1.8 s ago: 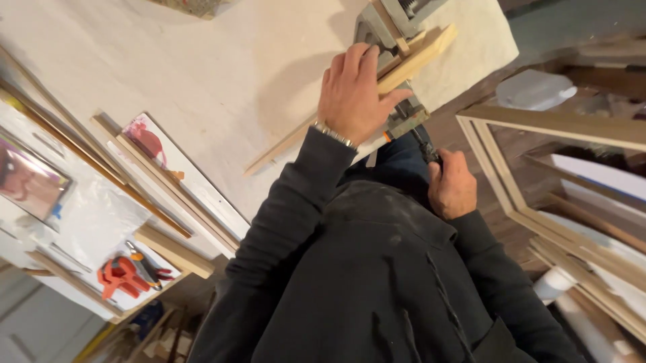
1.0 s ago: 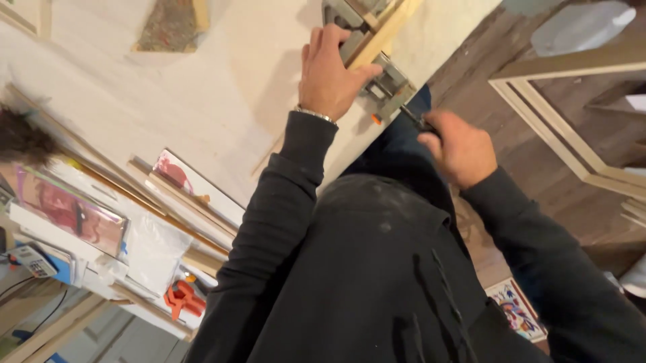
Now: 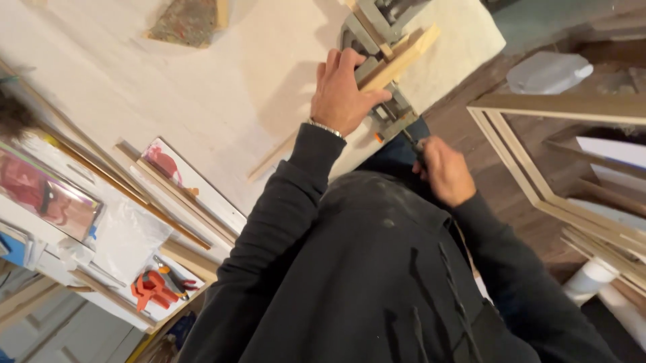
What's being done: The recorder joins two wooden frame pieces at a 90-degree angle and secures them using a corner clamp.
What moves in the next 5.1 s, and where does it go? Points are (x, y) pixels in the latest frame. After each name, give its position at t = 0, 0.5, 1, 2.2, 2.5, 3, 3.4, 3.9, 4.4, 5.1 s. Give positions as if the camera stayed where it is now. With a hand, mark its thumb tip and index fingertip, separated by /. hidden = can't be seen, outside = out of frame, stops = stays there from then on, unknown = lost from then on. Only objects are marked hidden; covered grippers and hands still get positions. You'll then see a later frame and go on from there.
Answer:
grey metal corner clamp: (376, 55) (383, 59) (380, 69) (384, 60) (386, 62) (375, 84) (392, 70) (397, 69) (395, 63) (397, 62)
thick mitered wood block: (390, 71) (389, 97) stops
thin wooden frame strip: (295, 136) (332, 116) (346, 108) (349, 106) (351, 103) (322, 143) (322, 143) hidden hidden hidden
left hand: (386, 98)/(361, 62) (329, 104)/(330, 102) (345, 109)/(337, 117) (348, 104)/(339, 116) (349, 104)/(338, 115) (379, 51)/(354, 44) (379, 83)/(365, 22) (377, 70)/(368, 22) (388, 82)/(377, 9) (384, 78)/outside
right hand: (428, 141)/(416, 149) (421, 147)/(417, 153) (417, 157)/(418, 169) (408, 157)/(425, 151) (404, 153)/(420, 153) (473, 18)/outside outside outside outside outside

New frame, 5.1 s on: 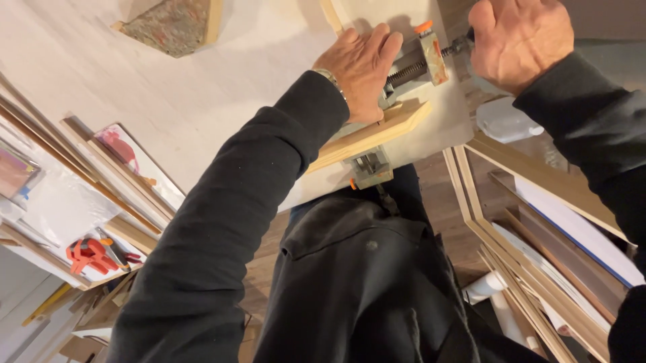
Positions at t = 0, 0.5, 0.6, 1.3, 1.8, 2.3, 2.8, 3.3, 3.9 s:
grey metal corner clamp: (390, 98) (390, 97) (390, 96) (383, 104) (385, 111) (381, 109) (381, 107) (376, 108) (377, 91)
left hand: (371, 110)/(393, 30) (367, 106)/(394, 36) (365, 104)/(393, 38) (293, 161)/(300, 144) (289, 160)/(297, 152) (288, 163)/(294, 157) (291, 161)/(297, 156) (289, 153)/(293, 153) (289, 148)/(290, 152)
right hand: (491, 20)/(492, 21) (481, 39)/(486, 36) (476, 39)/(483, 38) (411, 207)/(402, 202) (378, 201)/(390, 201) (383, 199)/(396, 199) (380, 191)/(395, 197) (375, 194)/(406, 177) (372, 197)/(383, 207)

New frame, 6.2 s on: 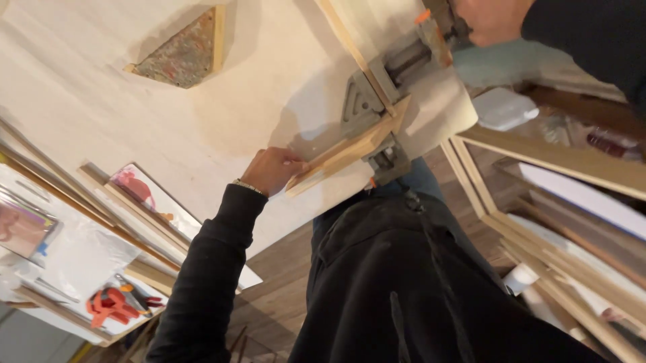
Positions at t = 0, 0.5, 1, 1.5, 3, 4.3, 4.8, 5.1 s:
grey metal corner clamp: hidden (374, 101) (393, 191) stops
thin wooden frame strip: (309, 165) (303, 163) (294, 175) (282, 303) (282, 303) hidden hidden hidden
left hand: (304, 165)/(301, 162) (297, 166)/(294, 170) (272, 161)/(269, 153) (289, 184)/(273, 189) (293, 220)/(300, 218) (374, 173)/(368, 167) stops

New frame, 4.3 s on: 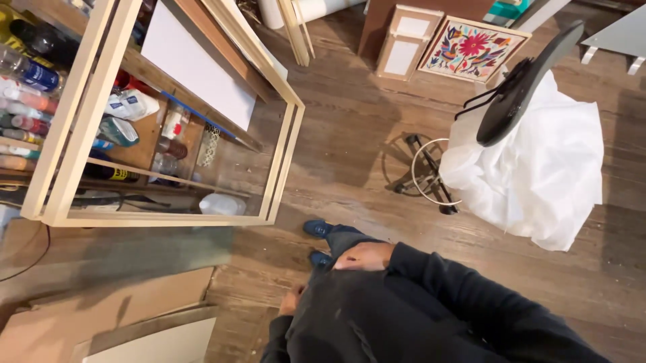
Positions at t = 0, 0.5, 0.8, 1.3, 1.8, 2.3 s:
left hand: (306, 288)/(303, 288) (301, 287)/(300, 288) (301, 286)/(298, 295) (303, 294)/(299, 295) (301, 303)/(297, 305) (295, 316)/(292, 321)

